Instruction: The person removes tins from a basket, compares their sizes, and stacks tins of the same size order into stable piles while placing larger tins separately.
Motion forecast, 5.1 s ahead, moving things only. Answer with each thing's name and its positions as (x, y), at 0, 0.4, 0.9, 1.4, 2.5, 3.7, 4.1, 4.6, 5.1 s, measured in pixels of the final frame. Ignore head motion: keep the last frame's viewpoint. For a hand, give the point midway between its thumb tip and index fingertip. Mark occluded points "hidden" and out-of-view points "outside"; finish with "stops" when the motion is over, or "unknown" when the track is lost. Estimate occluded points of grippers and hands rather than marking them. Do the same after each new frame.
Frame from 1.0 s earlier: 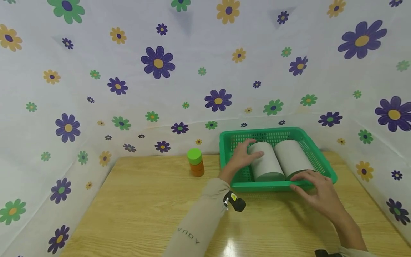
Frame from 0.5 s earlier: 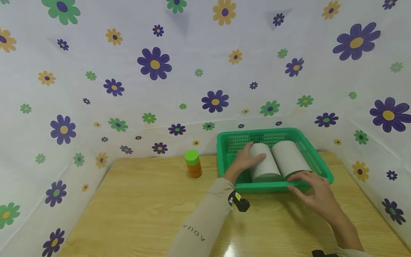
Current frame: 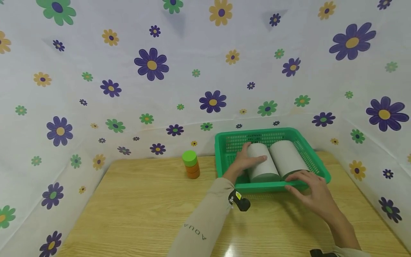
white cylindrical tin: (261, 162) (260, 162) (259, 159) (258, 153) (242, 152) (198, 155) (178, 151) (162, 150) (155, 153)
left hand: (257, 148) (256, 148) (254, 144) (253, 138) (236, 139) (193, 149) (172, 148) (158, 146) (154, 148)

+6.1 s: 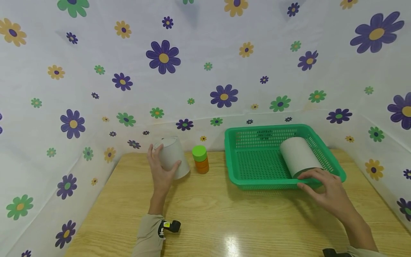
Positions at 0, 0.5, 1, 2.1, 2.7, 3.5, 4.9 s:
left hand: (173, 152) (172, 154) (171, 155) (172, 149) (191, 150) (225, 153) (275, 143)

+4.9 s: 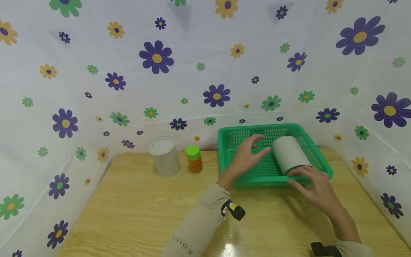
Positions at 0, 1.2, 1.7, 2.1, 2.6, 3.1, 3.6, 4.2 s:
white cylindrical tin: (291, 155) (292, 154) (292, 154) (292, 155) (286, 149) (281, 143) (272, 140) (255, 150)
left hand: (266, 142) (281, 140) (285, 142) (286, 143) (283, 137) (277, 132) (268, 130) (250, 138)

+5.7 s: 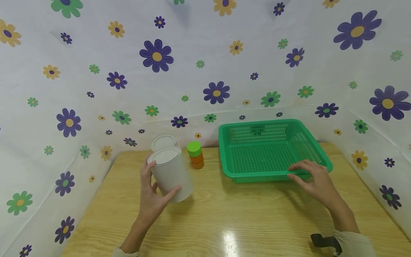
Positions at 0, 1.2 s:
left hand: (170, 174) (164, 181)

